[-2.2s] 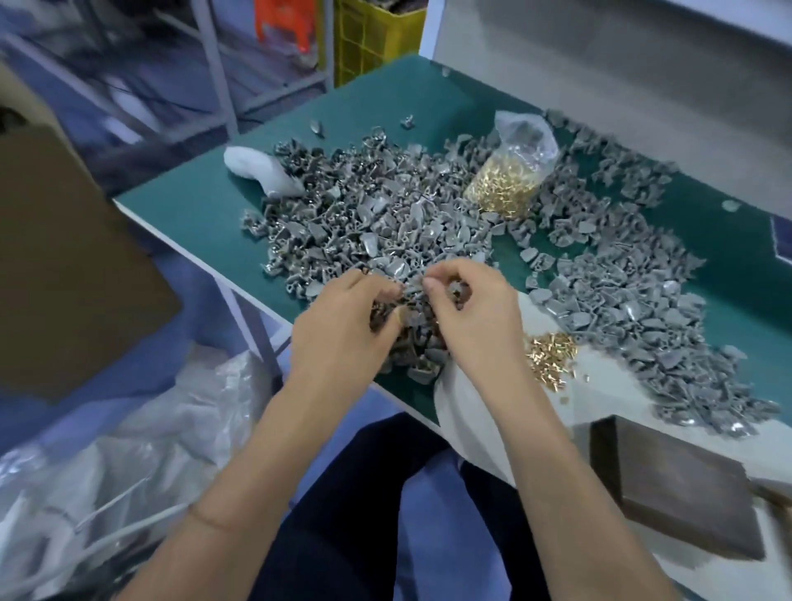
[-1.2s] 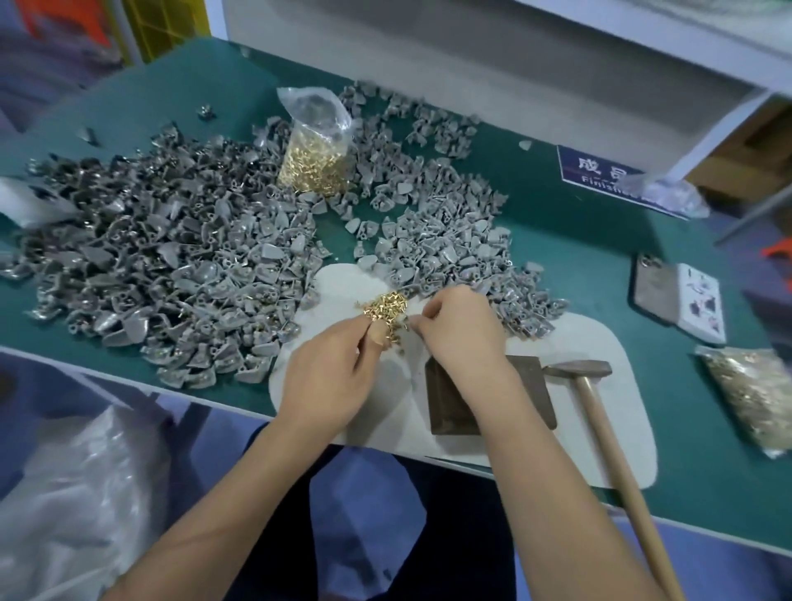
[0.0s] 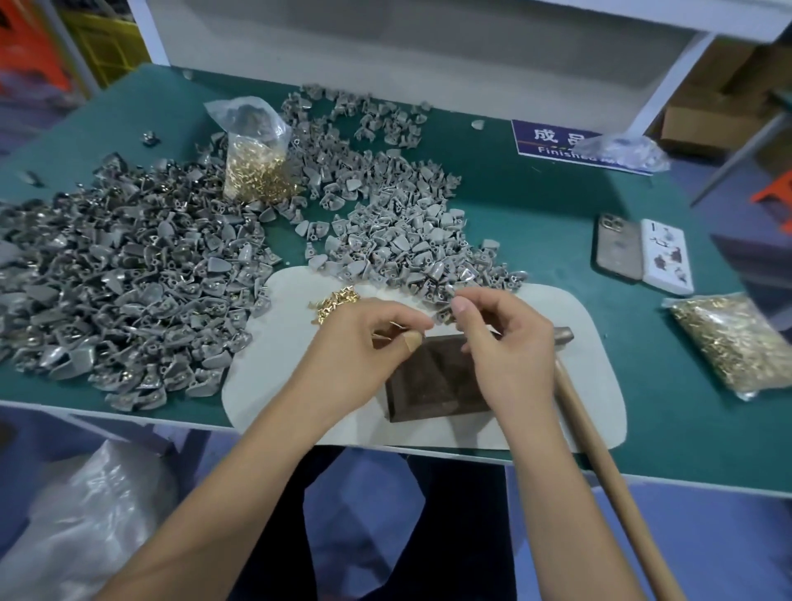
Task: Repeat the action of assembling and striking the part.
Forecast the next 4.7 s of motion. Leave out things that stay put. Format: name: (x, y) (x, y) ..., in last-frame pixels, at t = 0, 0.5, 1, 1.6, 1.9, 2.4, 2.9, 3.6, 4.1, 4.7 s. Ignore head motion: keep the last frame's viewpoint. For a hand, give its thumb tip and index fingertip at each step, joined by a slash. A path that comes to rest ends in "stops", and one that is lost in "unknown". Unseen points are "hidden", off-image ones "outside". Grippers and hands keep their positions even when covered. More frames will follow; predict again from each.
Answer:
wooden-handled hammer: (587, 434) (587, 434) (587, 434) (587, 434) (587, 434) (587, 434) (587, 434) (505, 365) (474, 372) (474, 373)
small grey clip part: (402, 331) (434, 369) (434, 370) (431, 370) (430, 372) (425, 368) (431, 372) stops
left hand: (417, 334)/(434, 325) (448, 374)/(454, 368) (425, 381)/(430, 362) (422, 374)/(433, 365) (422, 372)/(432, 361) (422, 378)/(434, 367) (426, 373)/(432, 365) (430, 371)/(423, 367) stops
right hand: (459, 300)/(455, 293) (495, 354)/(495, 374) (475, 361)/(470, 361) (438, 360)/(441, 363) (439, 372)/(442, 371) (435, 362)/(426, 356) (443, 368)/(443, 363) (515, 369)/(496, 367) (487, 377)/(470, 358) (487, 383)/(474, 356)

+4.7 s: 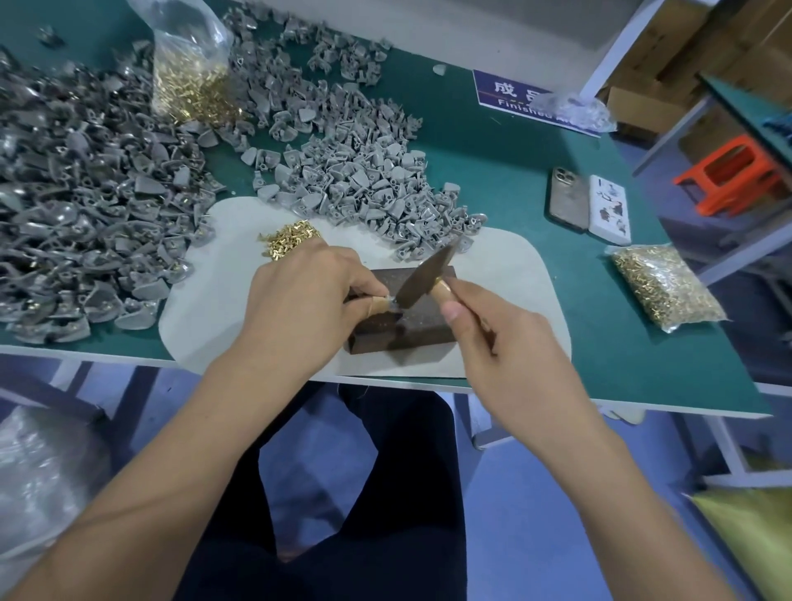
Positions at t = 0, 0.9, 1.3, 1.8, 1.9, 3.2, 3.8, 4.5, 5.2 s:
wooden-handled hammer: (439, 286) (525, 337) stops
small grey clip part: (394, 304) (257, 292) (104, 265) hidden hidden hidden hidden hidden hidden
small grey clip part: hidden hidden hidden hidden hidden hidden (413, 242) (405, 297) (399, 303)
left hand: (388, 295)/(383, 291) (248, 298)/(248, 288) (86, 273)/(84, 261) (49, 272)/(47, 255) (66, 271)/(66, 255) (317, 272)/(326, 269) (409, 250)/(406, 239) (399, 284)/(411, 288) (397, 305)/(398, 299)
right hand: (451, 301)/(437, 280) (264, 286)/(262, 285) (123, 254)/(119, 259) (108, 220)/(100, 225) (144, 217)/(130, 221) (394, 219)/(393, 220) (476, 268)/(475, 262) (450, 289)/(452, 284) (411, 297)/(405, 297)

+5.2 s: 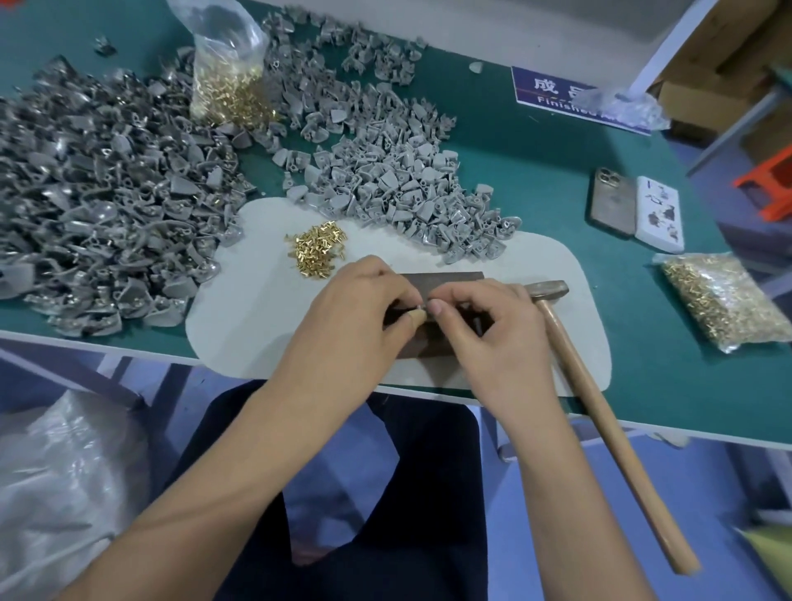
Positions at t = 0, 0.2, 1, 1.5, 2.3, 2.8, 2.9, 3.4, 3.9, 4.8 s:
wooden-handled hammer: (594, 403) (594, 403) (594, 403) (594, 403) (509, 289) (469, 299) (486, 286) (480, 294) (512, 274) (472, 303)
right hand: (436, 304)/(429, 303) (430, 304)/(423, 307) (429, 305)/(417, 310) (429, 306)/(417, 309) (521, 293)/(509, 334) (480, 307)/(480, 357) (499, 288)/(489, 337) (494, 291)/(481, 340) (539, 281)/(499, 283) (498, 309)/(469, 322)

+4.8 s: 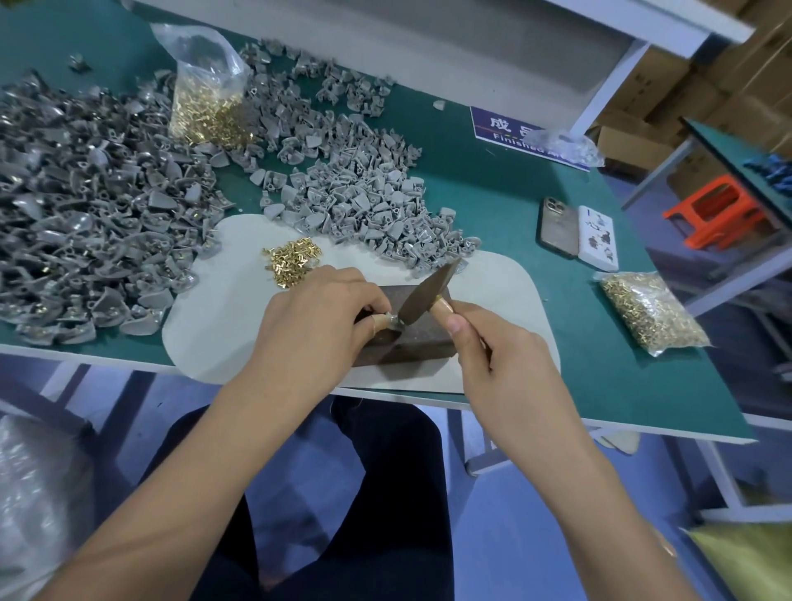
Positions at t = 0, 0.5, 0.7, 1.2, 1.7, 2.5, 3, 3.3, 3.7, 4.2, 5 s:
wooden-handled hammer: (439, 307) (466, 285) (435, 311) (462, 289) (449, 300) (434, 311) (436, 309) (437, 315) (439, 313) stops
right hand: (461, 312)/(437, 325) (489, 290)/(462, 291) (453, 319)/(434, 312) (481, 294)/(455, 308) (466, 309)/(443, 302) (451, 320)/(428, 324) (454, 317)/(434, 311) (457, 322)/(432, 314) (453, 320)/(431, 329) (455, 323)/(432, 314) (455, 318)/(434, 303)

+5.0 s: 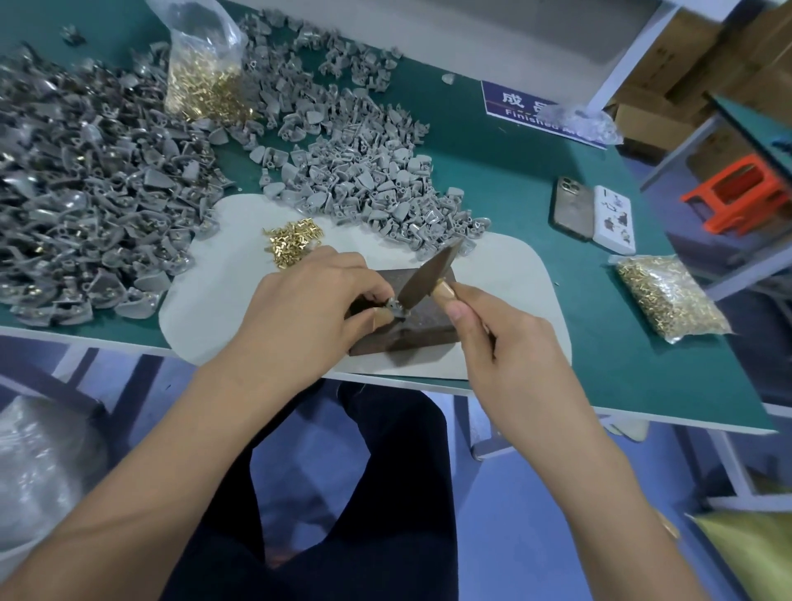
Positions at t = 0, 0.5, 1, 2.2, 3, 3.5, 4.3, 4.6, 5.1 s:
wooden-handled hammer: (442, 292) (438, 295) (443, 295) (446, 295) (553, 383) stops
small grey clip part: hidden hidden hidden hidden hidden hidden (320, 190) (313, 195) (402, 298)
left hand: (394, 305)/(391, 294) (387, 297)/(390, 292) (390, 296)/(391, 293) (390, 294)/(389, 287) (138, 256)/(131, 243) (249, 225)/(253, 222) (314, 191)/(308, 189) (308, 179)/(307, 185) (393, 277)/(376, 294)
right hand: (460, 302)/(439, 287) (455, 303)/(429, 299) (455, 296)/(439, 337) (455, 302)/(432, 321) (351, 233)/(344, 232) (325, 240)/(344, 257) (439, 246)/(428, 231) (430, 265)/(426, 254) (442, 297)/(438, 291)

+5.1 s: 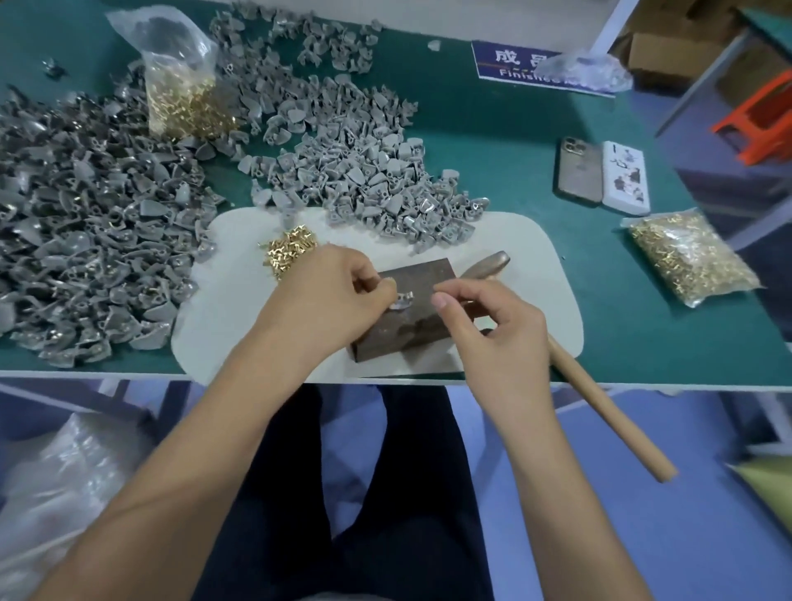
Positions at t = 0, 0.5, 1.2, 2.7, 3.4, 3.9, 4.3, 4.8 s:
wooden-handled hammer: (573, 369) (573, 369) (573, 369) (512, 291) (466, 268) (448, 288) (450, 288) (439, 289)
left hand: (390, 280)/(375, 299) (415, 291)/(425, 289) (390, 304)/(396, 298) (389, 306)/(395, 302) (390, 302)/(396, 299) (386, 304)/(394, 294) stops
right hand: (439, 296)/(435, 292) (453, 297)/(448, 294) (405, 294)/(397, 297) (524, 302)/(538, 312) (490, 282)/(463, 293) (470, 299)/(451, 307) (470, 301)/(452, 310) (460, 305)/(448, 316)

